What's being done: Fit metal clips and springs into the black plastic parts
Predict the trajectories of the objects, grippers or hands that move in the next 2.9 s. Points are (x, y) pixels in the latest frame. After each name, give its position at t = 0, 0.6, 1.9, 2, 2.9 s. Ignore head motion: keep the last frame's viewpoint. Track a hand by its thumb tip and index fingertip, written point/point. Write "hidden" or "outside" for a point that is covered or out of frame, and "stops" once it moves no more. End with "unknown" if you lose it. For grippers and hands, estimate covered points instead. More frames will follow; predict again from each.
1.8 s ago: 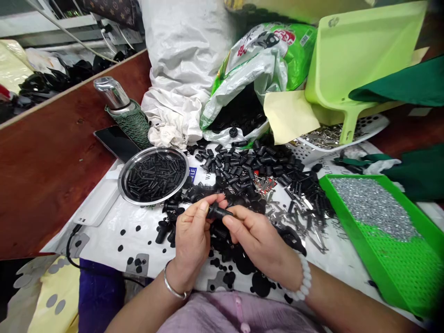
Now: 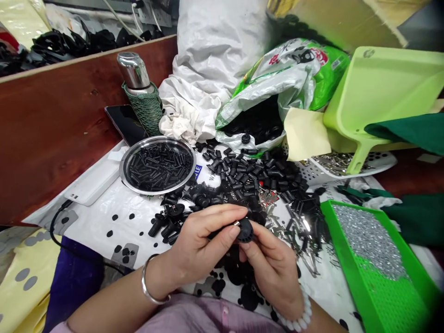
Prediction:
black plastic plug with round cap: (243, 230) (244, 244) (249, 226) (249, 225) (255, 243)
left hand: (235, 232)/(252, 215) (242, 242)/(269, 229) (244, 235)/(264, 213) (245, 232)/(263, 211) (274, 281)/(269, 212)
right hand: (245, 241)/(237, 226) (255, 249)/(248, 238) (261, 238)/(254, 230) (261, 237)/(253, 229) (266, 253)/(251, 252)

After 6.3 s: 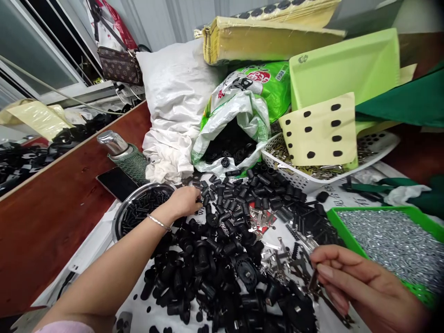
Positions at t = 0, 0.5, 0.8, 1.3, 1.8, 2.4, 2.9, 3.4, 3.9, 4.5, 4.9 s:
round black plastic cap: (225, 162) (225, 162) (231, 161) (223, 162) (215, 271) (223, 305) (233, 310) outside outside (232, 332) (236, 325)
thin metal clip: (314, 277) (309, 272) (306, 268) (302, 262) (235, 292) (226, 330) (234, 315) hidden hidden (235, 332) hidden
left hand: (201, 203)/(199, 198) (220, 174)/(218, 168) (231, 162)/(229, 156) (233, 161)/(231, 158) (207, 274)/(227, 257) (215, 312)/(235, 288) (228, 288)/outside outside outside (223, 327)/outside (224, 326)/outside

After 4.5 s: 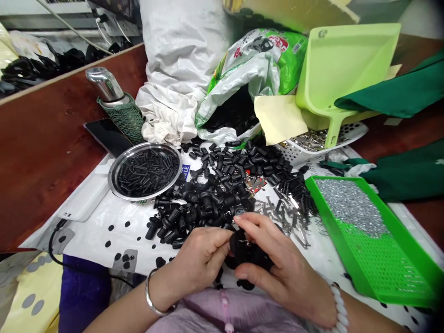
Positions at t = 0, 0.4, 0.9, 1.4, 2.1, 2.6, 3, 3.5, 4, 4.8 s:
round black plastic cap: (239, 246) (240, 244) hidden hidden (265, 237) (248, 241) (247, 234) (238, 241) (232, 247) (226, 238)
thin metal clip: (243, 243) hidden hidden hidden (255, 227) hidden hidden hidden hidden (234, 238)
black plastic sleeve: hidden hidden hidden (211, 144) (234, 228) (237, 234) (236, 233) (229, 238) (224, 245) (219, 238)
left hand: (232, 244)/(232, 259) (231, 245)/(231, 257) (214, 148)/(206, 151) (215, 149)/(208, 149) (232, 234)/(235, 221) (231, 235)/(236, 226) (236, 237)/(239, 225) (230, 244)/(235, 231) (225, 250)/(228, 246) (218, 242)/(224, 240)
right hand: (242, 263)/(237, 228) (251, 248)/(247, 246) unknown

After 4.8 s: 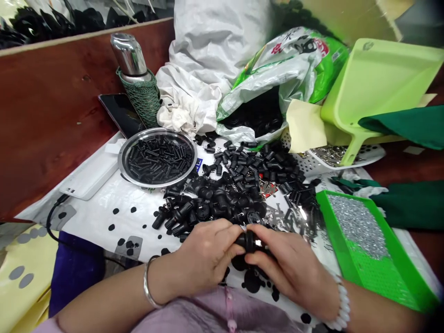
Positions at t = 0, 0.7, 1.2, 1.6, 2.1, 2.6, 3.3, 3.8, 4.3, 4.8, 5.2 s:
round black plastic cap: (250, 241) (252, 225) (250, 236) (249, 234) hidden hidden hidden hidden hidden hidden hidden
black plastic sleeve: (241, 240) (244, 225) hidden hidden hidden hidden hidden hidden hidden hidden hidden
round black plastic cap: hidden hidden hidden hidden hidden hidden (265, 121) (255, 161) (268, 192) (270, 208) (277, 208)
thin metal clip: hidden hidden hidden hidden (275, 189) (282, 190) (292, 190) (292, 184) (298, 195) (285, 210) (283, 209)
left hand: (241, 245)/(244, 243) (246, 232)/(248, 217) (247, 247)/(248, 228) (242, 237)/(246, 225) (221, 175)/(227, 168) (231, 141)/(228, 141) (269, 124)/(265, 122) (258, 162)/(263, 157) (269, 185)/(278, 185) (274, 196)/(278, 202) (282, 206)/(271, 214)
right hand: (253, 252)/(247, 235) (254, 215)/(249, 230) (246, 233)/(254, 256) (249, 217)/(240, 252) (283, 195)/(278, 195) (287, 193)/(284, 199) (305, 193)/(294, 193) (309, 192)/(300, 189) (322, 212)/(310, 203) (308, 226)/(283, 219) (295, 217)/(280, 212)

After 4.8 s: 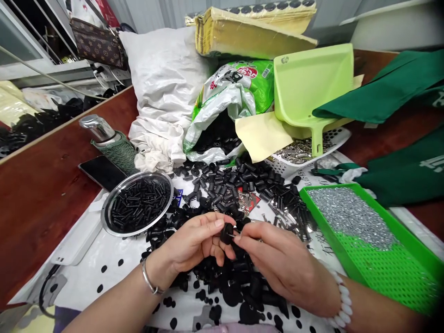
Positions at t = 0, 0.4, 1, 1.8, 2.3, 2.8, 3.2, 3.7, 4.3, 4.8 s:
round black plastic cap: (228, 233) (233, 233) (230, 239) (235, 251) (237, 249) (236, 258) (238, 268) (269, 237) (266, 239) (251, 267)
thin metal clip: (235, 234) (238, 233) (239, 240) (241, 250) (242, 255) (243, 261) (244, 266) (260, 233) (258, 234) (240, 256)
black plastic sleeve: hidden hidden hidden hidden hidden hidden hidden hidden (201, 181) (222, 240)
left hand: (227, 221)/(238, 224) (233, 231)/(236, 238) (225, 244)/(218, 261) (228, 252)/(221, 272) (227, 249)/(227, 262) (227, 258)/(224, 273) (227, 266)/(224, 279) (195, 183)/(195, 179) (204, 173)/(204, 175) (222, 224)/(222, 236)
right hand: (255, 247)/(235, 245) (250, 238)/(234, 236) (243, 238)/(233, 241) (237, 267)/(230, 239) (236, 260)/(233, 240) (236, 282)/(236, 242) (250, 270)/(244, 265) (280, 243)/(279, 235) (276, 240)/(275, 239) (268, 274)/(257, 273)

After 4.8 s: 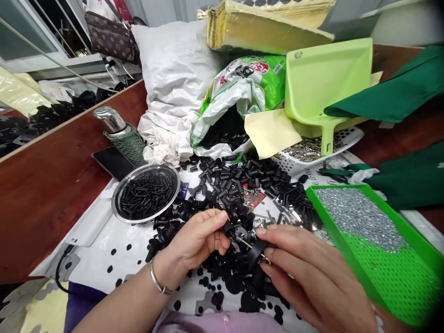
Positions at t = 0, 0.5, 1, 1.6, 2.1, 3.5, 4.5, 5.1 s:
round black plastic cap: (256, 253) (236, 251) (239, 251) (231, 245) (229, 242) (227, 253) (230, 248) (227, 253)
black plastic sleeve: (228, 228) (228, 243) (231, 245) (225, 244) (223, 241) (221, 248) (223, 247) (220, 251)
left hand: (229, 213)/(228, 226) (234, 222)/(229, 244) (228, 222)/(224, 253) (219, 227)/(218, 248) (216, 224)/(213, 248) (218, 221)/(219, 253) (222, 223)/(225, 254) (221, 224)/(218, 255)
right hand: (272, 260)/(262, 258) (257, 263)/(242, 254) (252, 261)/(239, 240) (232, 254)/(226, 236) (224, 251)/(226, 241) (226, 278)/(223, 238) (226, 270)/(224, 224) (232, 263)/(220, 241)

